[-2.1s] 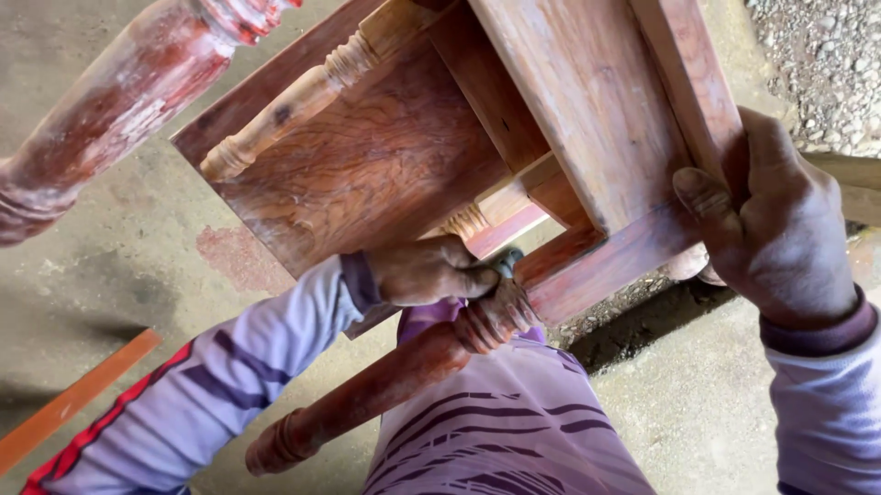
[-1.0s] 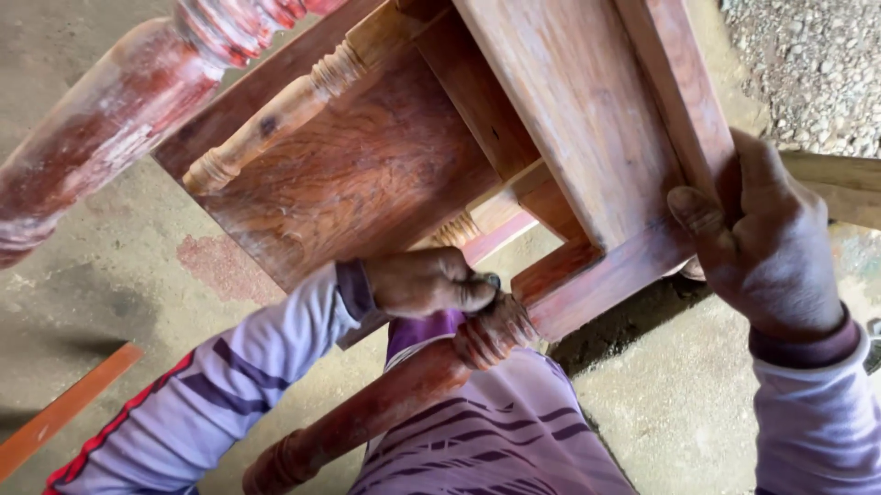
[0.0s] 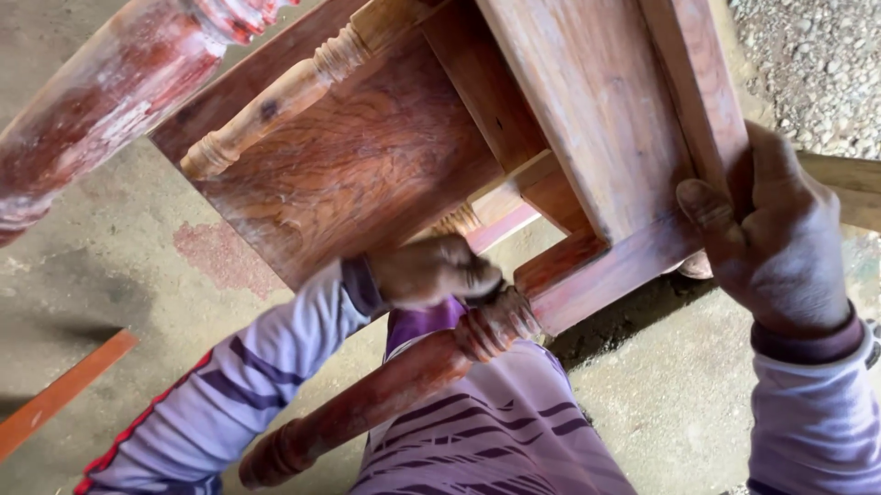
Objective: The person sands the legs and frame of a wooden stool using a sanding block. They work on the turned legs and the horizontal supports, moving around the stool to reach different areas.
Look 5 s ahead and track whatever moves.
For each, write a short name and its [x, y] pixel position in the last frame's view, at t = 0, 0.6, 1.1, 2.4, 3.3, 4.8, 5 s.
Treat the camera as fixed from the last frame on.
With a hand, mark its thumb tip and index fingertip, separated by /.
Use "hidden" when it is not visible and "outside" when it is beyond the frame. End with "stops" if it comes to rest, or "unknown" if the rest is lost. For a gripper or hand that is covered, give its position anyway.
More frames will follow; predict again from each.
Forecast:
folded gray sandpaper: [489, 289] [495, 275] [512, 308] [510, 368] [506, 380] [477, 312] [505, 360]
left hand: [489, 278]/[450, 304] [487, 287]/[456, 305] [513, 332]/[486, 316] [534, 364]/[507, 369] [531, 385]/[496, 377] [495, 331]/[464, 310] [508, 352]/[506, 388]
right hand: [687, 182]/[724, 145] [682, 177]/[723, 124] [686, 180]/[721, 137] [673, 209]/[720, 187] [676, 216]/[721, 176] [666, 205]/[705, 178] [675, 223]/[724, 192]

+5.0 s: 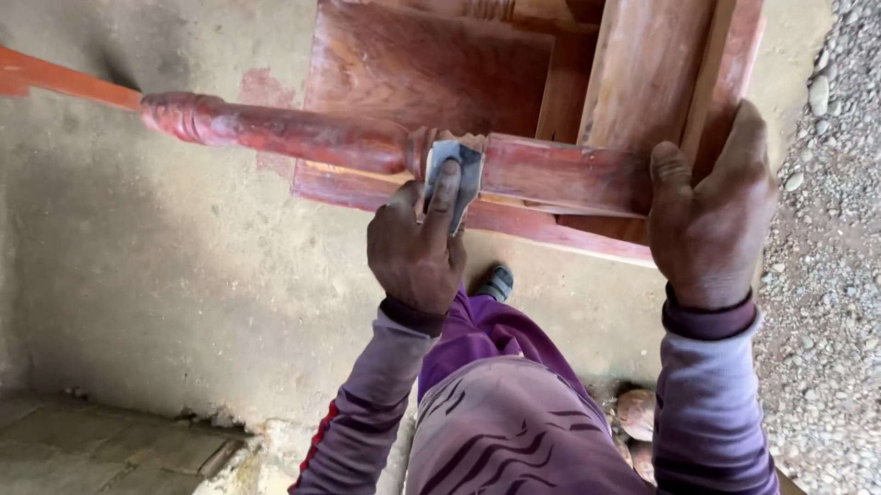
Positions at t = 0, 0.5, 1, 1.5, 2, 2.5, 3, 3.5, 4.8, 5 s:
folded gray sandpaper: [454, 179] [455, 194] [450, 196] [454, 181] [464, 171] [464, 168] [466, 171] [460, 165] [280, 206] [322, 189]
left hand: [450, 214]/[447, 165] [450, 228]/[449, 182] [440, 229]/[444, 181] [450, 230]/[446, 167] [453, 211]/[458, 153] [450, 206]/[459, 152] [458, 208]/[461, 156] [451, 192]/[451, 162] [284, 218]/[280, 204] [317, 203]/[318, 185]
right hand: [665, 150]/[718, 119] [679, 143]/[727, 120] [678, 147]/[726, 105] [670, 140]/[725, 109] [676, 141]/[725, 113] [674, 143]/[738, 108] [669, 147]/[739, 112] [663, 155]/[736, 114] [460, 185]/[471, 141] [434, 150]/[444, 111]

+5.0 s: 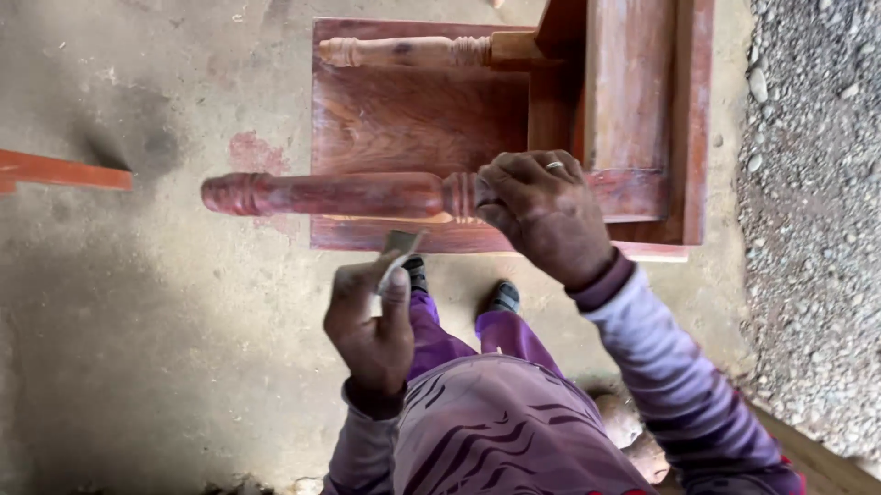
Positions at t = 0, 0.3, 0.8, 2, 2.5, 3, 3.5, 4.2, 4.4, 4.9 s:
folded gray sandpaper: [398, 257] [412, 230] [485, 286] [476, 258] [477, 251] [504, 216] [501, 226] [497, 235] [497, 232] [508, 202]
left hand: [397, 270]/[393, 254] [409, 251]/[405, 228] [464, 298]/[493, 273] [473, 246]/[481, 246] [466, 263]/[483, 251] [439, 231]/[454, 169] [436, 238]/[452, 173] [438, 235]/[459, 166] stops
right hand: [480, 209]/[485, 177] [497, 214]/[492, 191] [505, 296]/[495, 260] [454, 291]/[469, 285] [446, 281]/[465, 270] [487, 237]/[510, 232] [498, 238]/[512, 231] [495, 248]/[510, 231] [488, 245]/[505, 227] [491, 223]/[514, 215]

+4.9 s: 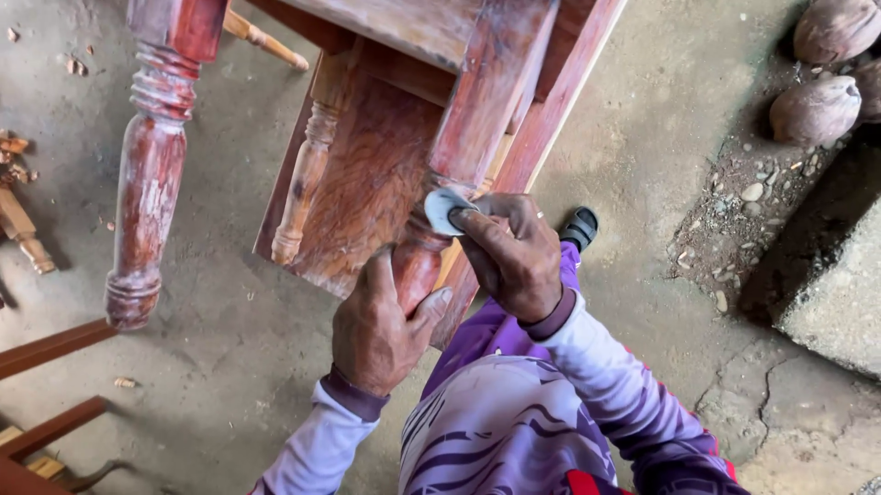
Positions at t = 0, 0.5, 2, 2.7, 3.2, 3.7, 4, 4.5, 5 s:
folded gray sandpaper: [447, 212] [452, 226] [483, 221] [487, 220] [481, 227] hidden hidden hidden hidden
left hand: [448, 292]/[393, 243] [444, 298]/[388, 248] [458, 299]/[403, 255] [454, 302]/[402, 257] [454, 307]/[404, 265] [441, 305]/[380, 265] [408, 312]/[390, 308] unknown
right hand: [462, 234]/[461, 215] [473, 243]/[470, 231] [468, 240]/[457, 225] [492, 232]/[468, 233] [484, 230]/[459, 227] [481, 236]/[469, 240] [445, 252]/[428, 258] [445, 273]/[436, 289] [483, 223]/[461, 205]

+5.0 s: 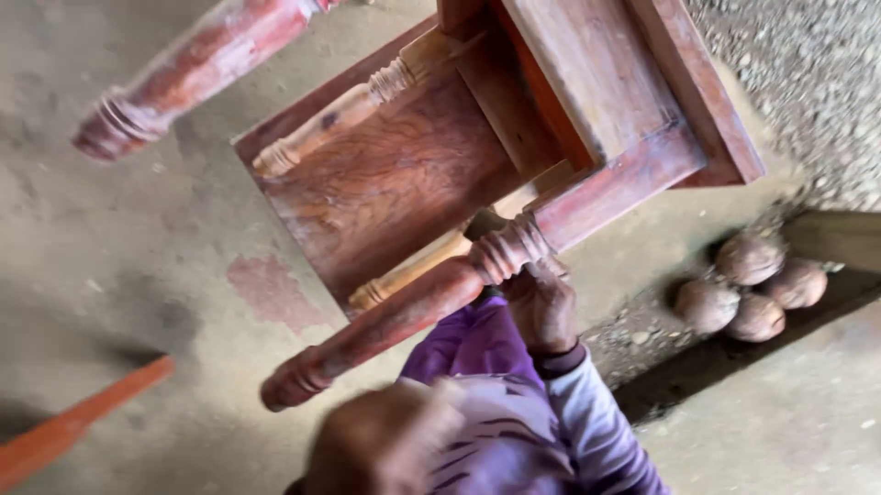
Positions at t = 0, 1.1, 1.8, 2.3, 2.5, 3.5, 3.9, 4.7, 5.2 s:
folded gray sandpaper: hidden [536, 268] [541, 280] [561, 269] [552, 266] [513, 329] [552, 292] [499, 245] [497, 237]
left hand: [336, 467]/[329, 436] [355, 325]/[345, 321] [354, 329]/[348, 325] [357, 329]/[348, 323] [358, 332]/[350, 327] [511, 336]/[478, 305] [596, 309]/[539, 305] [527, 266]/[508, 245] [526, 257]/[507, 236]
right hand: [536, 255]/[516, 230] [546, 275]/[516, 258] [548, 291]/[531, 278] [546, 276]/[547, 274] [548, 273]/[549, 281] [556, 322]/[545, 269] [566, 285]/[560, 264] [551, 190]/[556, 165] [548, 188]/[552, 166]

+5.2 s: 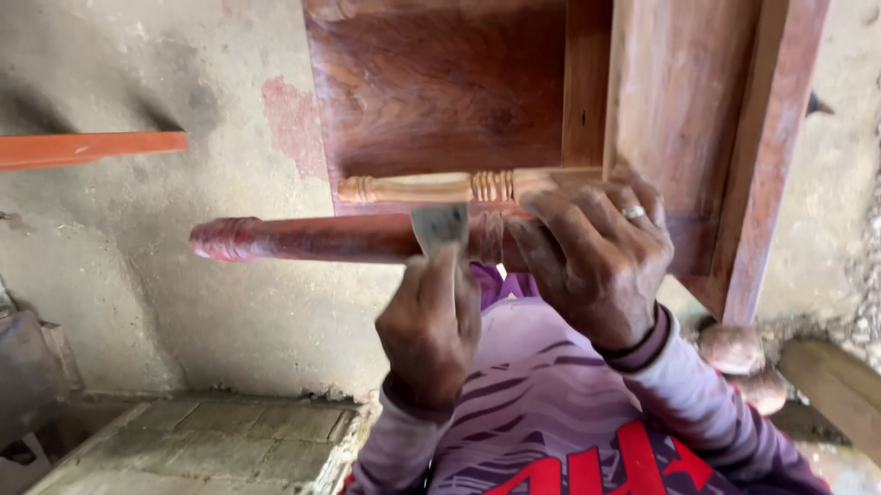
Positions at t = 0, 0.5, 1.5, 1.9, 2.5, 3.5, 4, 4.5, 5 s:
folded gray sandpaper: [440, 231] [442, 231] [453, 213] [457, 190] [470, 204] hidden hidden hidden [448, 213]
left hand: [456, 267]/[448, 237] [455, 264]/[451, 230] [466, 237]/[461, 226] [457, 211]/[445, 218] [460, 226]/[449, 230] [448, 209]/[432, 219] [459, 193]/[441, 204] [463, 202]/[442, 212] [454, 250]/[444, 255]
right hand: [520, 218]/[537, 200] [520, 213]/[540, 202] [523, 217]/[539, 206] [523, 216]/[539, 202] [528, 217]/[539, 200] [522, 198]/[531, 189] [520, 201]/[527, 194] [518, 205]/[527, 204] [524, 206]/[534, 201]

